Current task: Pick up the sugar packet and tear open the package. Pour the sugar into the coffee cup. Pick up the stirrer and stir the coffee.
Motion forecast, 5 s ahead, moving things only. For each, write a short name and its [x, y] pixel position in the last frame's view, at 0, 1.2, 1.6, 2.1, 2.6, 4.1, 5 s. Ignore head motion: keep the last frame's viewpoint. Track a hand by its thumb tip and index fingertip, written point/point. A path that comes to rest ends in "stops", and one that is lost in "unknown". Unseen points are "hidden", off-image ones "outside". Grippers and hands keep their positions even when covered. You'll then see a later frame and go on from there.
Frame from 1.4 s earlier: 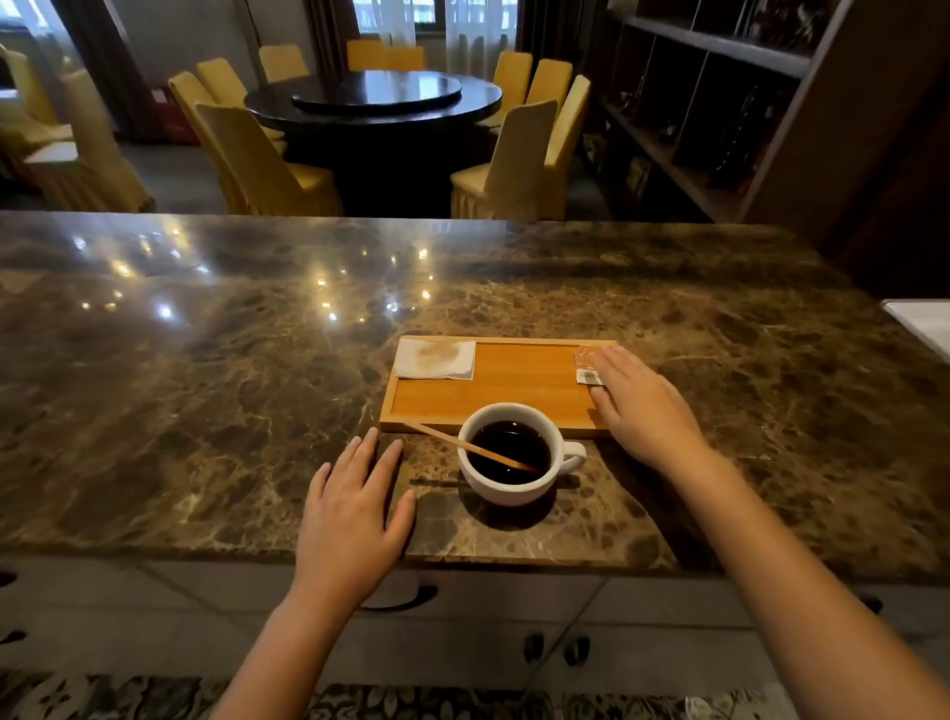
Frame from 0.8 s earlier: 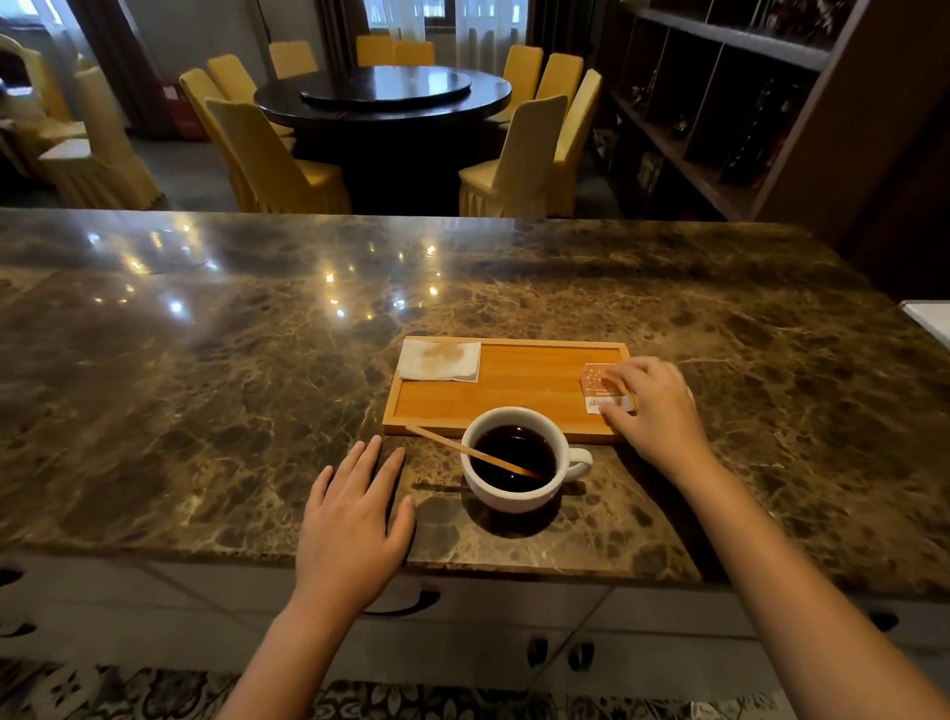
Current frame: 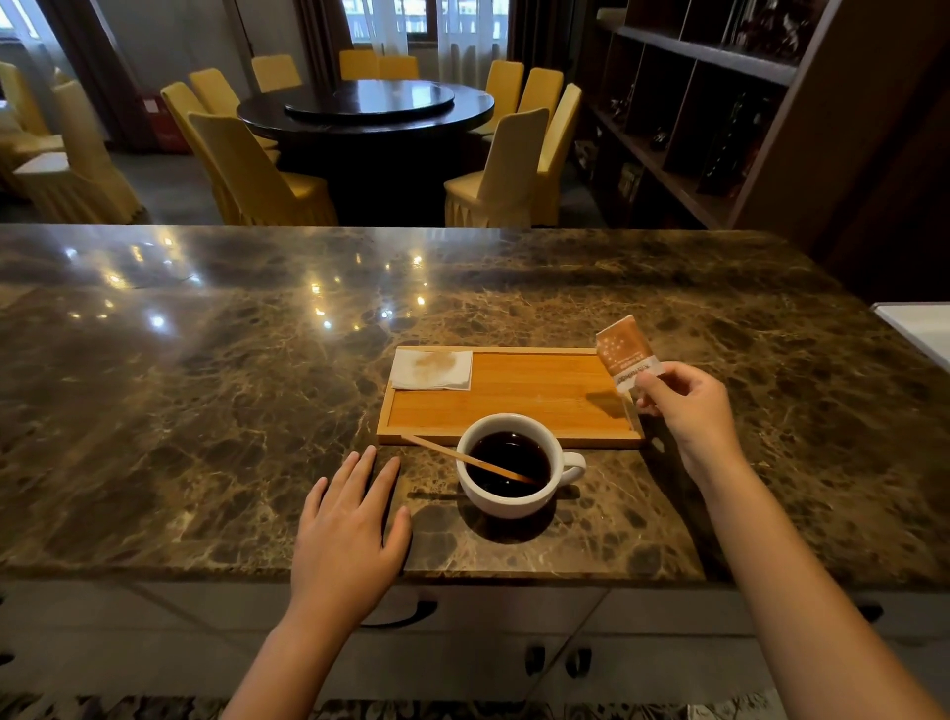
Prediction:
orange and white sugar packet: [626, 352] [511, 389] [582, 359] [612, 353] [591, 378] stops
wooden stirrer: [468, 459] [468, 459] [468, 459] [468, 459] [468, 459] [510, 429] [578, 444]
right hand: [640, 371]/[632, 371] [541, 367]/[526, 355] [595, 371]/[589, 374] [626, 367]/[632, 360] [611, 370]/[620, 362] [491, 402]/[488, 398] [585, 430]/[575, 434]

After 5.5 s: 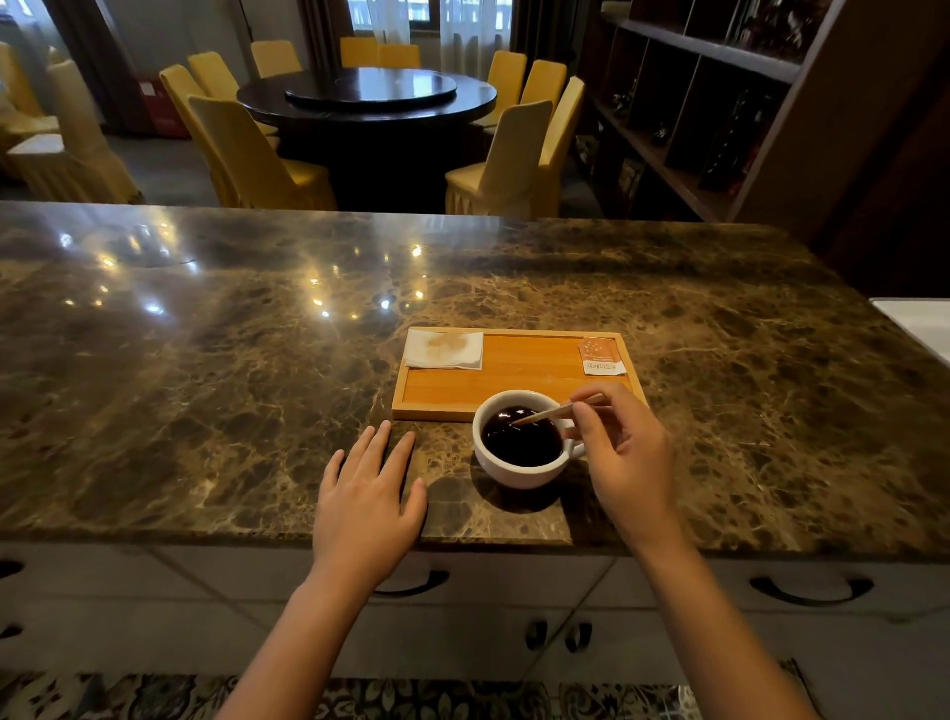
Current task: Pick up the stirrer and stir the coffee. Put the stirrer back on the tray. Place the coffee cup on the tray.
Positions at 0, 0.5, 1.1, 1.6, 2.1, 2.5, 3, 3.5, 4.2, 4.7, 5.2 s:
wooden stirrer: [557, 411] [555, 430] [575, 431] [552, 418] [566, 434] [610, 403] [572, 318] [507, 351] [441, 384] stops
right hand: [578, 404]/[568, 403] [575, 414]/[563, 417] [580, 428]/[569, 427] [571, 417]/[562, 413] [589, 413]/[577, 409] [648, 376]/[638, 359] [592, 294]/[579, 286] [454, 344]/[444, 336] [465, 378]/[461, 361] [589, 410]/[571, 413] [576, 436]/[571, 455]

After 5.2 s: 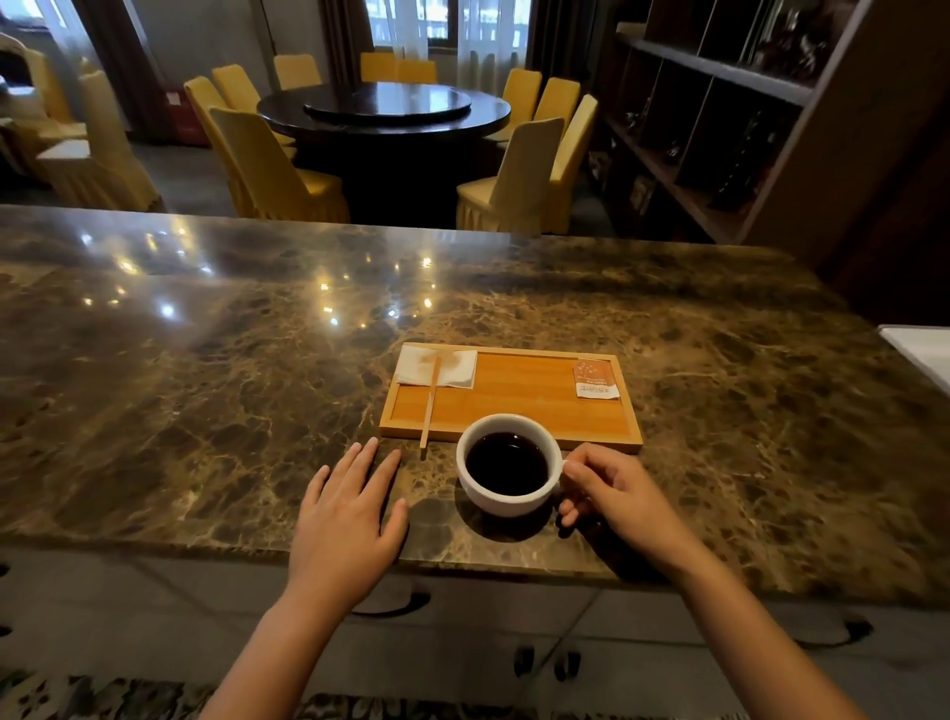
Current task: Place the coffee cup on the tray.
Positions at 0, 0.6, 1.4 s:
white coffee cup: [509, 465] [544, 372] [526, 356]
right hand: [562, 462]/[556, 481] [598, 368]/[582, 383] [573, 350]/[563, 371]

